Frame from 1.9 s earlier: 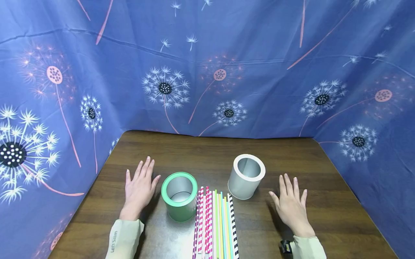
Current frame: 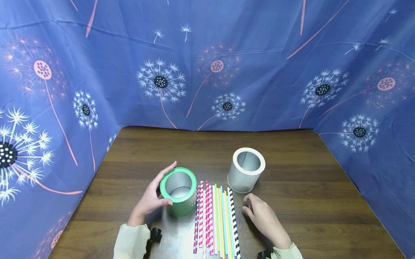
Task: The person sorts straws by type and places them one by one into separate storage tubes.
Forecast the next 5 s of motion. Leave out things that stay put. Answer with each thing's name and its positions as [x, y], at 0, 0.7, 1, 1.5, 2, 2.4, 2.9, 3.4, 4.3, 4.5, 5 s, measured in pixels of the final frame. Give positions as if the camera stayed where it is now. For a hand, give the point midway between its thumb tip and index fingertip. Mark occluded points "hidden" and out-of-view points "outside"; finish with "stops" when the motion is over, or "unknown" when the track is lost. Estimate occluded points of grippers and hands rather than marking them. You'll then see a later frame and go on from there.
white straw: [231, 222] [231, 222] [231, 222] [231, 220] [231, 218] [230, 215] [230, 210] [229, 203] [229, 176] [230, 164] [213, 150]
black and white striped straw: [235, 224] [234, 223] [236, 223] [236, 225] [234, 228] [237, 225] [241, 232] stops
right hand: [248, 207] [236, 218] [236, 219] [236, 221] [236, 221] [237, 218] [236, 212] [232, 207] [230, 181] [228, 171] [210, 157]

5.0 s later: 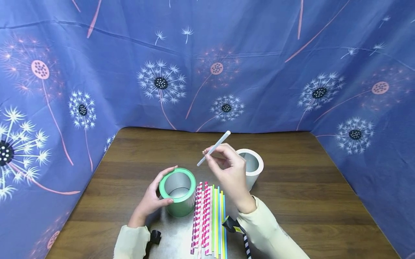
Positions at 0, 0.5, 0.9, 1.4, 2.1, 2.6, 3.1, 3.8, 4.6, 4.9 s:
white straw: [213, 149] [195, 155] [187, 165] [184, 170] [188, 185] stops
right hand: [211, 156] [193, 160] [187, 169] [185, 174] [188, 171] [195, 169] [204, 168] [212, 174] [219, 184] [219, 190]

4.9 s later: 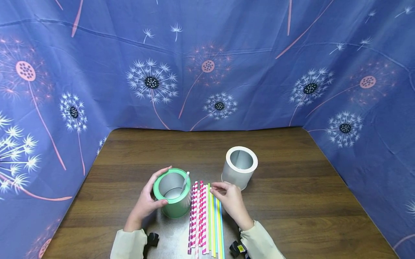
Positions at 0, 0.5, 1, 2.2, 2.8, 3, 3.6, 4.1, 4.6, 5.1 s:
blue straw: [222, 227] [222, 227] [222, 227] [224, 226] [223, 223] [224, 221] [221, 216] [219, 210] [219, 198] [218, 183]
right hand: [215, 190] [217, 199] [225, 206] [227, 216] [227, 214] [228, 210] [222, 204] [222, 201] [220, 193] [220, 181]

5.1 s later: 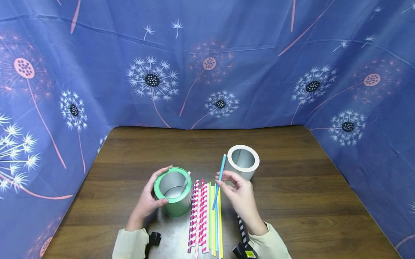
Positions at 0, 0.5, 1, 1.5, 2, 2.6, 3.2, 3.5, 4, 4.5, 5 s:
blue straw: [219, 183] [221, 174] [209, 173] [192, 178] [185, 186] stops
right hand: [221, 180] [224, 173] [212, 173] [194, 177] [189, 178] [197, 182] [215, 188] [220, 192] [222, 199] [224, 203] [224, 207]

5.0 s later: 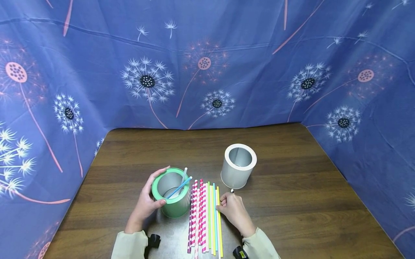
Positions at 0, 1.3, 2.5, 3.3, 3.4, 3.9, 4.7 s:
yellow straw: [220, 222] [221, 223] [218, 208] [219, 179] [221, 177] [221, 171] [207, 169]
right hand: [223, 207] [222, 211] [218, 197] [222, 174] [225, 173] [225, 168] [210, 169]

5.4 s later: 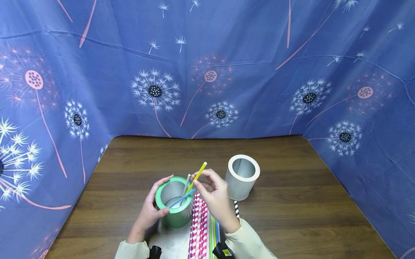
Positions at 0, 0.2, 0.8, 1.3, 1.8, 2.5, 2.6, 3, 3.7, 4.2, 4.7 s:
yellow straw: [195, 181] [192, 183] [190, 184] [187, 193] stops
right hand: [197, 180] [193, 182] [191, 183] [192, 184] [203, 184] [212, 191] [213, 193] [217, 198] [221, 211] [223, 219] [224, 225]

